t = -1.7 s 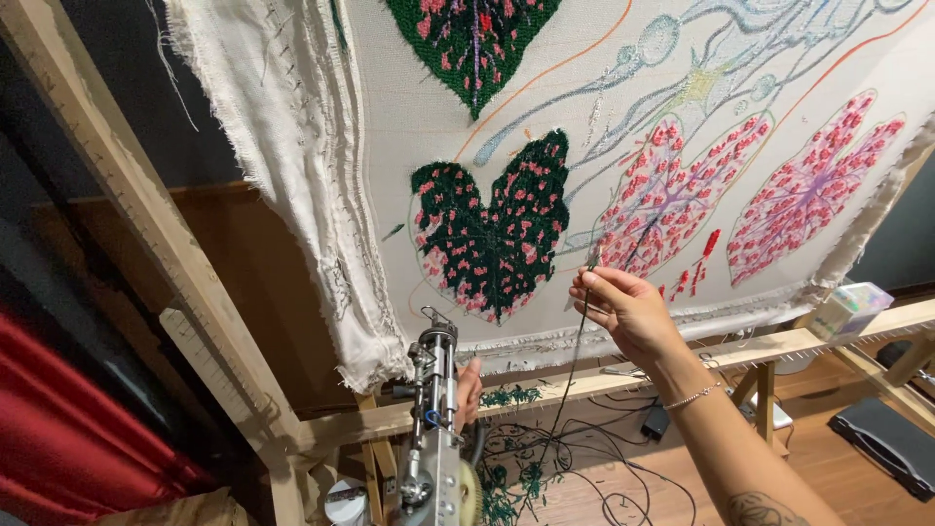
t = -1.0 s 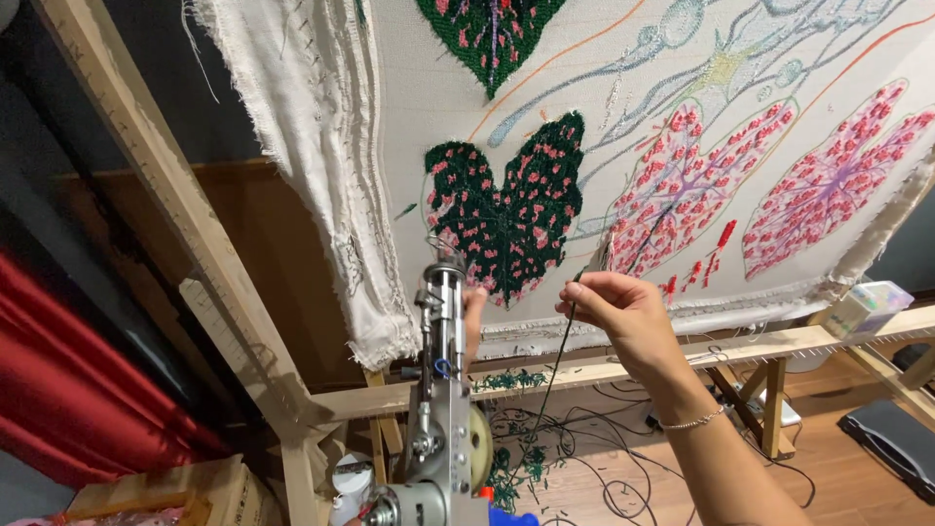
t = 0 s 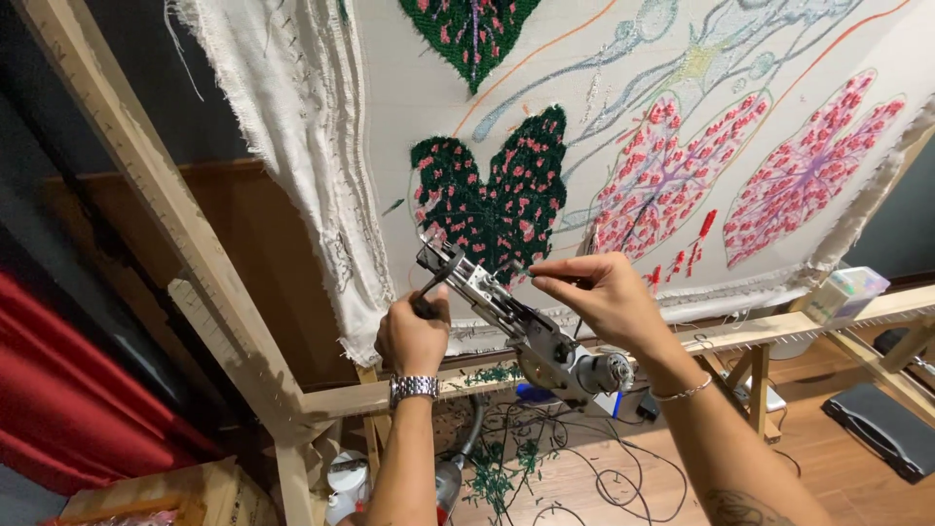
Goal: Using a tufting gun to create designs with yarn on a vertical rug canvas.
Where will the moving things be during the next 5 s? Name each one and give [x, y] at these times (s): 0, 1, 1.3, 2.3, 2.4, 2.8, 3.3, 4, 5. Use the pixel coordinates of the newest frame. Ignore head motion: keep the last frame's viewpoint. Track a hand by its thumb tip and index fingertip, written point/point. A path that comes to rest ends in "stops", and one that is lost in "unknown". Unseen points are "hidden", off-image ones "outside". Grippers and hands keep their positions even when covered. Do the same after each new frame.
silver and blue tufting gun: [538, 339] [586, 387] [576, 353] [561, 342] [560, 342] [558, 342] [559, 344] [563, 345] [485, 427]
dark green yarn strand: [576, 330] [616, 354] [590, 302] [563, 296] [562, 295] [561, 297] [562, 298] [566, 301] [587, 319]
left hand: [445, 286]/[434, 319] [511, 365]/[509, 383] [502, 350]/[507, 364] [492, 349]/[498, 366] [492, 349]/[498, 367] [489, 352]/[496, 367] [490, 354]/[498, 369] [493, 354]/[501, 369] [476, 312]/[485, 312]
right hand: [540, 284]/[532, 271] [602, 310]/[598, 299] [600, 307]/[598, 292] [587, 308]/[584, 297] [585, 309]/[582, 299] [583, 310]/[577, 296] [584, 309]/[578, 299] [590, 314]/[583, 300] [611, 255]/[606, 237]

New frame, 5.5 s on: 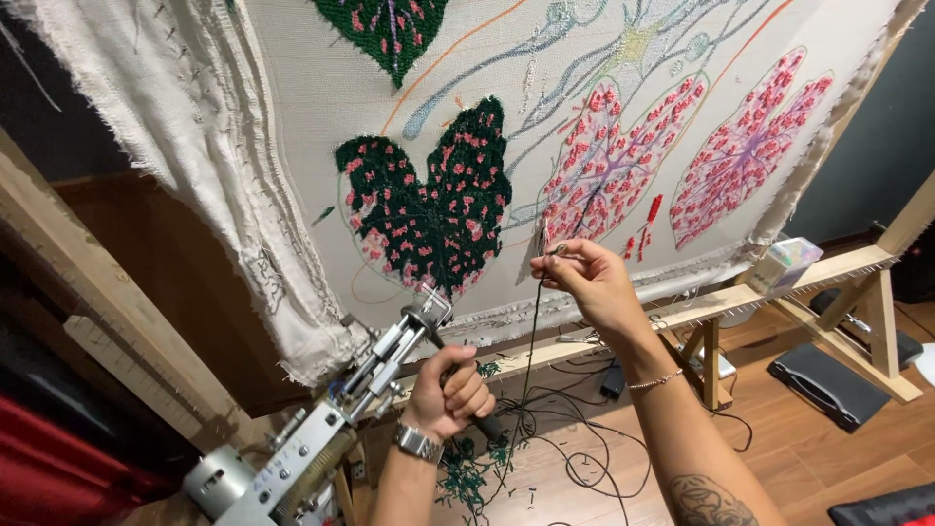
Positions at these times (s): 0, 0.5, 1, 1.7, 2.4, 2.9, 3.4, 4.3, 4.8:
silver and blue tufting gun: [314, 438] [331, 427] [328, 371] [338, 310] [314, 299] [318, 318] [323, 323] [300, 317] [320, 333]
dark green yarn strand: [535, 321] [521, 322] [504, 285] [513, 317] [497, 308] [500, 312] [504, 313] [468, 298] [475, 283]
small metal scissors: [584, 338] hidden hidden [560, 365] [541, 326] [556, 276] [546, 253] [535, 349] [575, 358]
left hand: [466, 349]/[439, 391] [469, 322]/[488, 340] [485, 270]/[471, 298] [504, 233]/[505, 258] [477, 214]/[477, 237] [482, 217]/[480, 239] [480, 222]/[476, 245] [444, 238]/[443, 257] [459, 243]/[460, 263]
right hand: [552, 258]/[547, 254] [528, 274]/[523, 270] [532, 259]/[524, 258] [582, 395]/[565, 361] [541, 340]/[535, 337] [562, 289]/[518, 320] [530, 296]/[518, 307] [547, 356]/[541, 354] [495, 307]/[488, 296]

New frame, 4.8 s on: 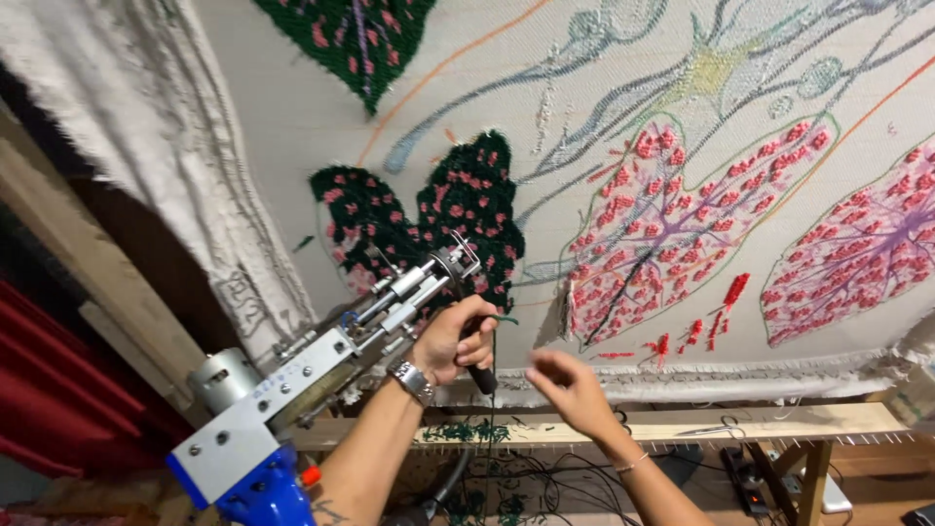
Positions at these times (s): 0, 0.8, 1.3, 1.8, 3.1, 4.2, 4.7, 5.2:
silver and blue tufting gun: [292, 387] [287, 441] [454, 428] [460, 422] [467, 416] [462, 439] stops
dark green yarn strand: [494, 358] [510, 454] [493, 485] [497, 500] [484, 485] [489, 496] [481, 493] [471, 433]
left hand: [488, 303]/[480, 330] [450, 326]/[431, 350] [379, 276]/[385, 297] [369, 285]/[375, 289] [374, 286]/[387, 295] [385, 272]/[387, 317] stops
right hand: [528, 378]/[526, 359] [507, 333]/[502, 340] [460, 374]/[459, 342] [471, 394]/[461, 379] [469, 389]/[462, 380] [458, 399]/[462, 387] [455, 408]/[465, 382] [468, 402]/[472, 389]

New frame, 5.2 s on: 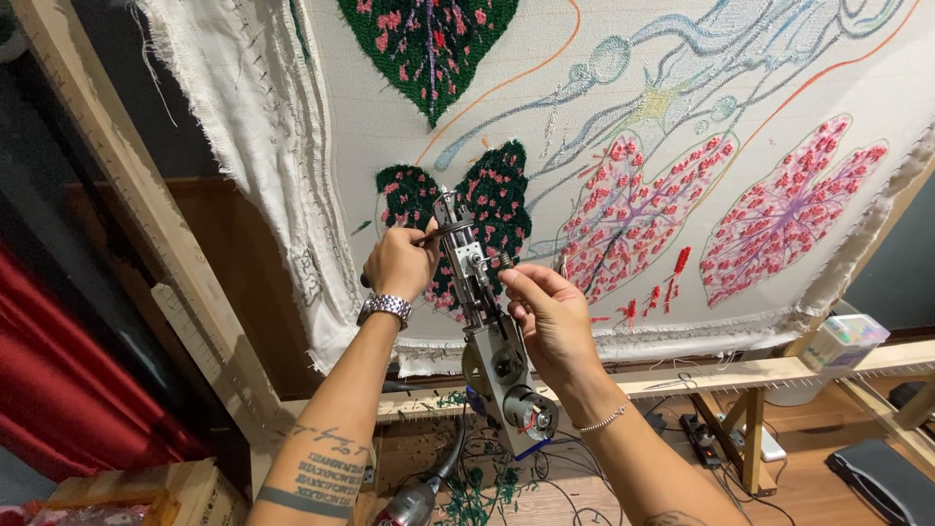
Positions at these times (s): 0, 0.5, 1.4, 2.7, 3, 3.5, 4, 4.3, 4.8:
silver and blue tufting gun: [492, 343] [491, 343] [490, 351] [481, 406] [500, 422] [512, 403] [494, 402] [494, 404] [495, 411]
dark green yarn strand: [514, 300] [510, 277] [521, 325] [503, 285] [501, 298] [502, 313] [493, 329] [497, 327] [503, 330]
wire yarn threader with tassel: hidden hidden hidden hidden hidden hidden [577, 258] [508, 264] [501, 268]
left hand: [438, 220]/[433, 258] [439, 221]/[433, 259] [430, 238]/[431, 261] [456, 280]/[462, 288] [474, 265]/[499, 262] [478, 266]/[497, 274] [456, 290]/[456, 308] [468, 293]/[472, 311] [471, 303]/[481, 308]
right hand: [511, 277]/[512, 271] [507, 277]/[516, 264] [517, 286]/[509, 278] [538, 199]/[529, 200] [517, 223]/[511, 218] [526, 240]/[521, 241] [580, 201]/[586, 199] [486, 263]/[479, 251] [494, 280]/[476, 261]

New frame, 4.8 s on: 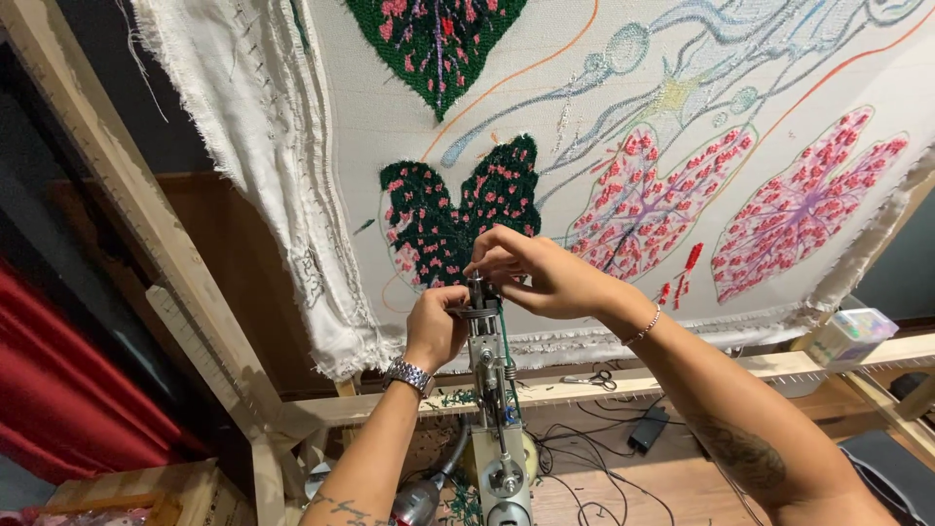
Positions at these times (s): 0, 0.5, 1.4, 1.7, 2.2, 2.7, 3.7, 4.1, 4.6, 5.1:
silver and blue tufting gun: [495, 416] [500, 426] [494, 422] [497, 422] [504, 425] [506, 423] [482, 436] [469, 446] [431, 443] [465, 442]
dark green yarn strand: [504, 333] [508, 351] [489, 325] [490, 323] [499, 328] [495, 331] [474, 325] [486, 279] [524, 284] [495, 317]
wire yarn threader with tassel: [504, 275] [497, 248] [467, 283] [466, 280] [463, 285] [463, 285] [502, 342] [571, 294] [647, 309] [554, 402]
left hand: [471, 304]/[481, 310] [457, 314]/[477, 302] [455, 296]/[464, 298] [460, 298]/[466, 312] [471, 298]/[473, 306] [472, 295]/[474, 301] [470, 300]/[494, 309] [481, 318]/[488, 305] [448, 305]/[456, 297] [485, 293]/[495, 286]
right hand: [496, 286]/[477, 266] [485, 312]/[466, 301] [518, 318]/[507, 302] [521, 309]/[514, 294] [506, 310]/[506, 290] [500, 307]/[497, 287] [488, 296]/[469, 288] [525, 275]/[516, 271] [647, 285]/[648, 285] [524, 309]/[528, 321]

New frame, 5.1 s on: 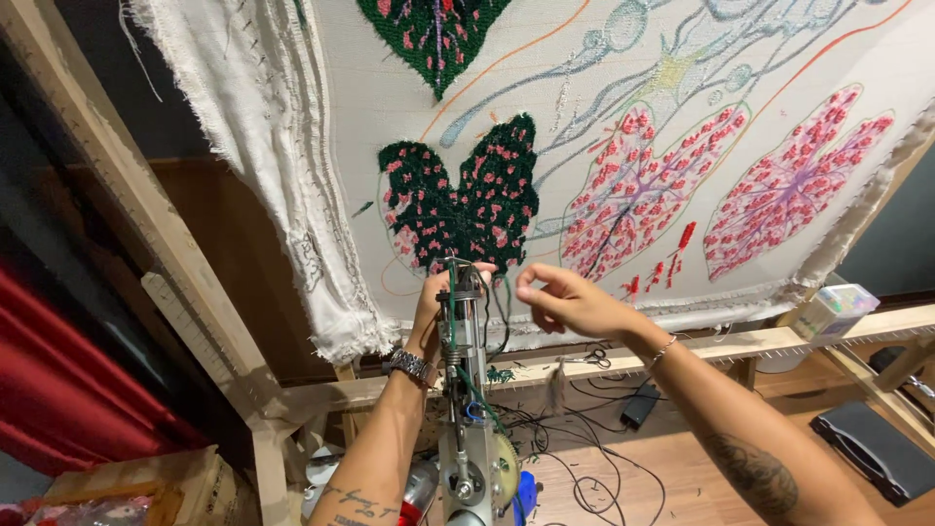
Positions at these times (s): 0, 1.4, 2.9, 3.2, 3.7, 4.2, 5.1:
silver and blue tufting gun: [467, 424] [427, 415] [494, 315] [533, 300] [565, 265] [562, 259] [582, 262]
dark green yarn strand: [494, 300] [409, 337] [415, 247] [422, 233] [442, 177] [456, 156] [496, 150]
wire yarn threader with tassel: [557, 380] [654, 264] [576, 263] [576, 263] hidden hidden hidden
left hand: [483, 276]/[492, 269] [426, 300]/[427, 288] [373, 282]/[380, 279] [412, 276]/[418, 279] [434, 321]/[382, 308] [518, 289]/[533, 289] [548, 287]/[530, 249]
right hand: [522, 290]/[527, 302] [664, 178]/[655, 169] [556, 386]/[549, 364] [606, 360]/[565, 342] [619, 319]/[591, 317] [610, 310]/[585, 291] [645, 319]/[599, 317]

